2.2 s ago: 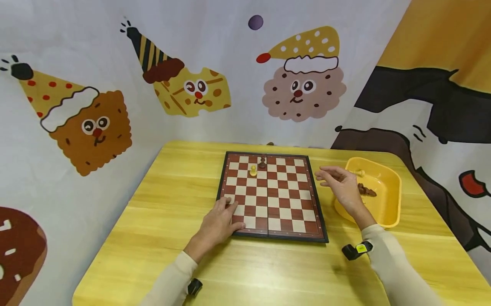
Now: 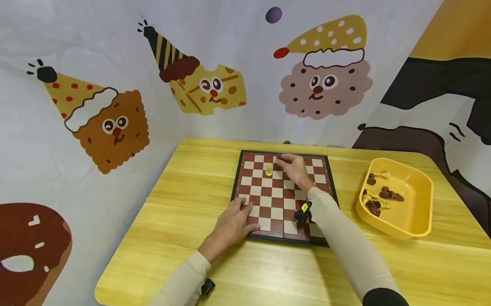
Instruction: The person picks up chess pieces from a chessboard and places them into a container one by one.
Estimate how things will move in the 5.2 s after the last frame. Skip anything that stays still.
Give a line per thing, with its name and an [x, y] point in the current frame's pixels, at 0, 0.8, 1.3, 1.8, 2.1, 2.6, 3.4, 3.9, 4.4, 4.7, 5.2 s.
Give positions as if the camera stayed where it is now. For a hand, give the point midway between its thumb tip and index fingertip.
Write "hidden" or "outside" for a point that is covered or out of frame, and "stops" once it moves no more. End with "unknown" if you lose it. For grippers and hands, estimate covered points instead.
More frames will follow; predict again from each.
dark brown chess piece: [278, 162] [292, 156] [300, 163] [301, 168] [302, 168] [310, 166] [328, 170] [327, 172] [327, 175] [329, 174] [331, 175]
right hand: [279, 159] [293, 154] [300, 159] [302, 165] [303, 165] [310, 162] [329, 167] [329, 169] [329, 171] [330, 169] [333, 171]

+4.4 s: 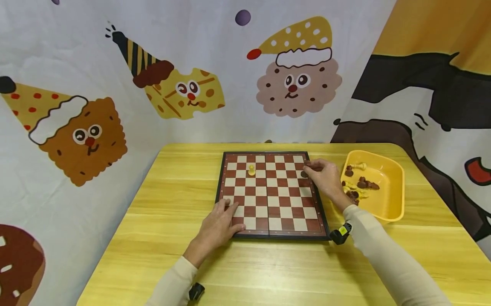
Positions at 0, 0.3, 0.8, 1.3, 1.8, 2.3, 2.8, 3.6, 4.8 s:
dark brown chess piece: [305, 170] [307, 169] [309, 170] [316, 168] [318, 168] [336, 168] [350, 171] [354, 171] [371, 176]
right hand: [308, 166] [309, 165] [312, 166] [317, 165] [321, 164] [339, 163] [353, 167] [358, 168] [375, 171]

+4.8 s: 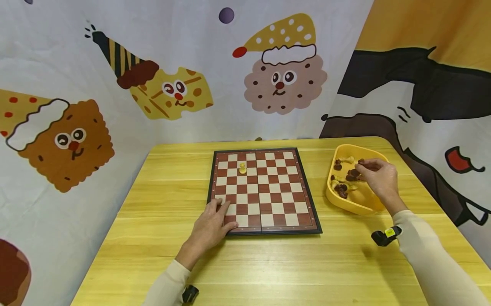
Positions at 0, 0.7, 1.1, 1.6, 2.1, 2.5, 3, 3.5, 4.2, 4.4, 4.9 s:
dark brown chess piece: [357, 169] [353, 160] [352, 161] [360, 162] [361, 170] [354, 176] [361, 170] [368, 169] [347, 170] [344, 171] [356, 169]
right hand: [361, 164] [358, 155] [356, 156] [363, 159] [364, 167] [358, 172] [366, 167] [374, 164] [352, 165] [348, 167] [359, 166]

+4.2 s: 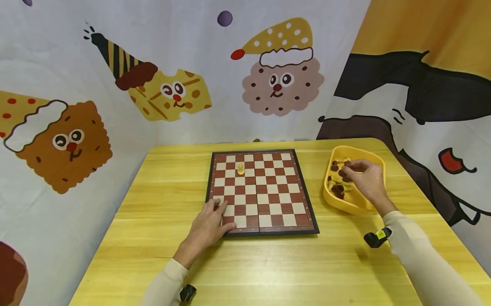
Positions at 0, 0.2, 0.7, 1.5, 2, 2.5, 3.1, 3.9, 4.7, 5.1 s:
dark brown chess piece: [344, 171] [340, 171] [352, 170] [365, 182] stops
right hand: [348, 166] [345, 168] [355, 167] [373, 165] [361, 159] [317, 163] [287, 162] [260, 166] [238, 168] [239, 169]

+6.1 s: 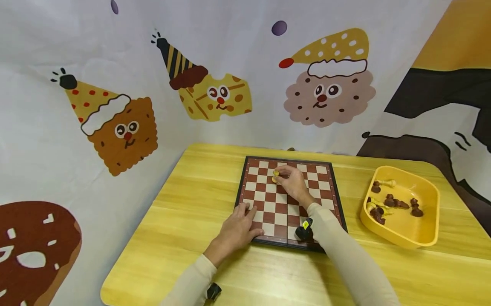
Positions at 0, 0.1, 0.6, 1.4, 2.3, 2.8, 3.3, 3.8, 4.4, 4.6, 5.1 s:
pale yellow chess piece: [275, 176] [277, 175] [292, 171] [315, 167] [334, 176] [355, 179] [363, 179] [388, 184] [396, 189] [397, 190] [404, 189]
right hand: [276, 173] [278, 172] [291, 168] [315, 164] [335, 173] [356, 176] [366, 177] [391, 181] [398, 188] [400, 188] [407, 188]

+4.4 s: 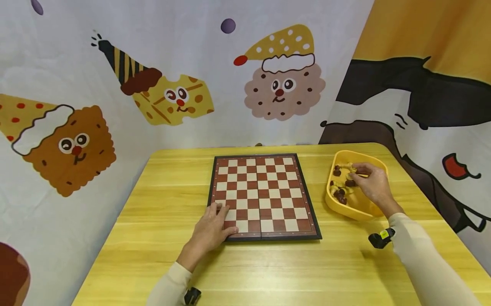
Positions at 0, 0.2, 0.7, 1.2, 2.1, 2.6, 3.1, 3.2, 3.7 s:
pale yellow chess piece: [351, 172] [352, 172] [357, 171] [357, 174] [356, 175] [352, 181] [360, 179] [362, 179] [356, 192]
right hand: [353, 170] [355, 171] [360, 170] [360, 171] [359, 173] [354, 178] [363, 177] [365, 177] unknown

